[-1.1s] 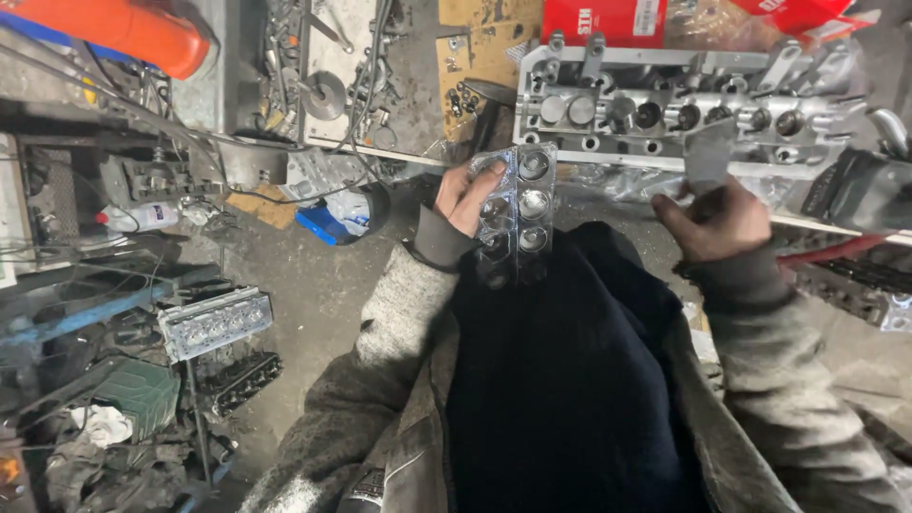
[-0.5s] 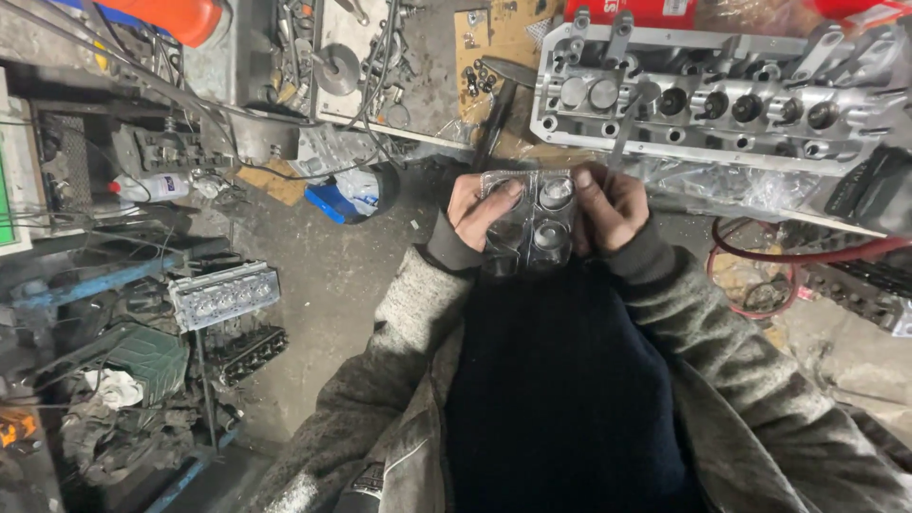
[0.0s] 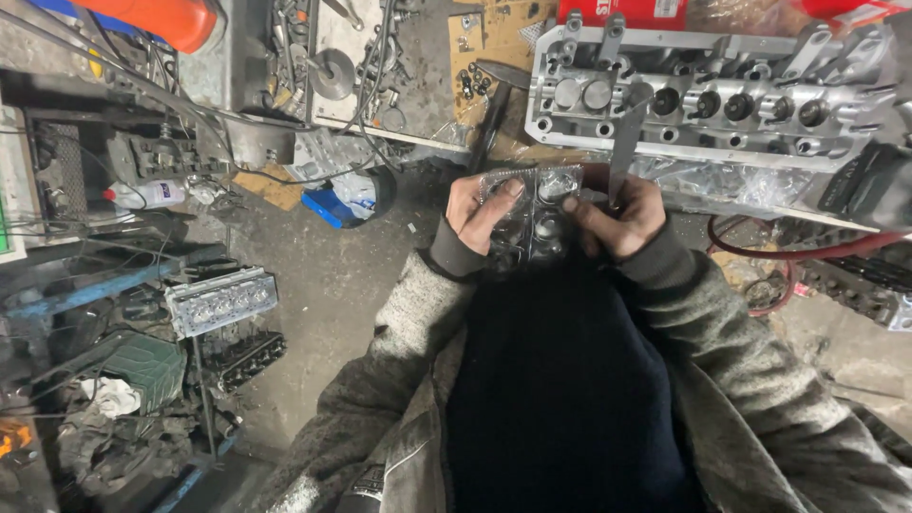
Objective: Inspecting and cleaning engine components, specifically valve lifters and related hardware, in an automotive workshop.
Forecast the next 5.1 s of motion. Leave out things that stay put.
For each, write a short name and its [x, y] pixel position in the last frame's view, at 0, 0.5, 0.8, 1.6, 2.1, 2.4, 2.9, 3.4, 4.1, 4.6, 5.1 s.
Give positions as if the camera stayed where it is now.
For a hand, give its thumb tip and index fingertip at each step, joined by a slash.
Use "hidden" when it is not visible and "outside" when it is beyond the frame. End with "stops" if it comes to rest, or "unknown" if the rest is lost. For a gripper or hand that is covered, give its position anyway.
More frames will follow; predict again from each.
clear plastic blister pack of valve lifters: [532, 218] [531, 225] [537, 223] [531, 229] [535, 228] [540, 230] [548, 230] [556, 227] [557, 233] [533, 230] [488, 202]
metal putty knife scraper: [621, 160] [618, 169] [627, 172] [625, 177] [594, 203] [607, 164] [631, 164] [637, 155] [644, 163] [648, 182] [708, 204]
cylindrical steel valve lifter: [557, 187] [556, 197] [560, 198] [553, 209] [559, 207] [563, 211] [571, 219] [581, 211] [581, 230] [608, 288] hidden
left hand: [514, 194]/[520, 190] [518, 203]/[521, 178] [520, 208]/[528, 187] [512, 200]/[538, 194] [525, 215]/[531, 194] [525, 210]/[538, 196] [535, 205]/[555, 208] [545, 200]/[543, 150] [560, 213]/[574, 178] [529, 206]/[544, 178] [467, 169]/[468, 142]
right hand: [576, 204]/[570, 181] [571, 220]/[570, 188] [576, 222]/[571, 189] [575, 216]/[576, 184] [586, 208]/[582, 178] [583, 190]/[585, 183] [595, 195]/[568, 199] [603, 187]/[575, 183] [601, 187]/[579, 183] [622, 200]/[594, 219] [644, 263]/[629, 234]

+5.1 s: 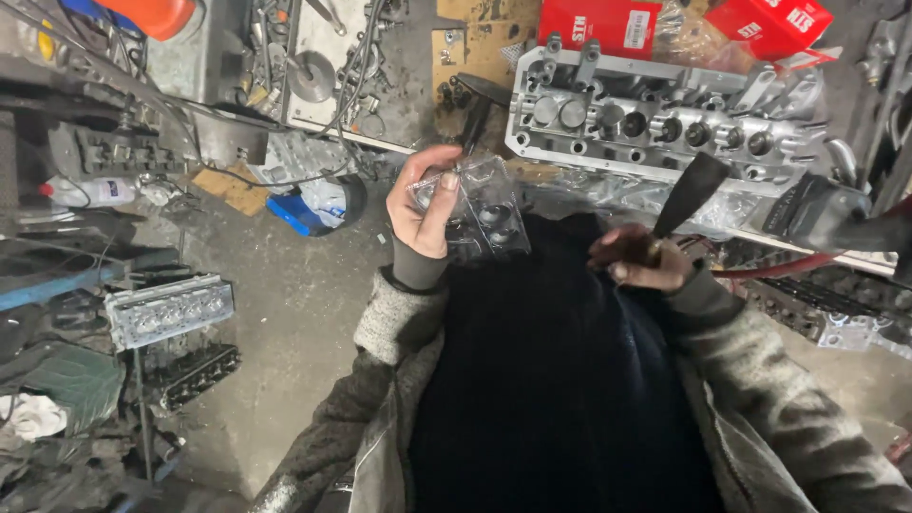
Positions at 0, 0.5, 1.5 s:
clear plastic blister pack of valve lifters: [473, 211] [460, 204] [494, 205]
metal putty knife scraper: [680, 208] [657, 65] [572, 192]
left hand: [451, 179]/[451, 153] [438, 170]/[438, 148] [478, 213]/[480, 188]
right hand: [624, 267]/[608, 240] [638, 129]/[657, 111] [566, 228]/[566, 232]

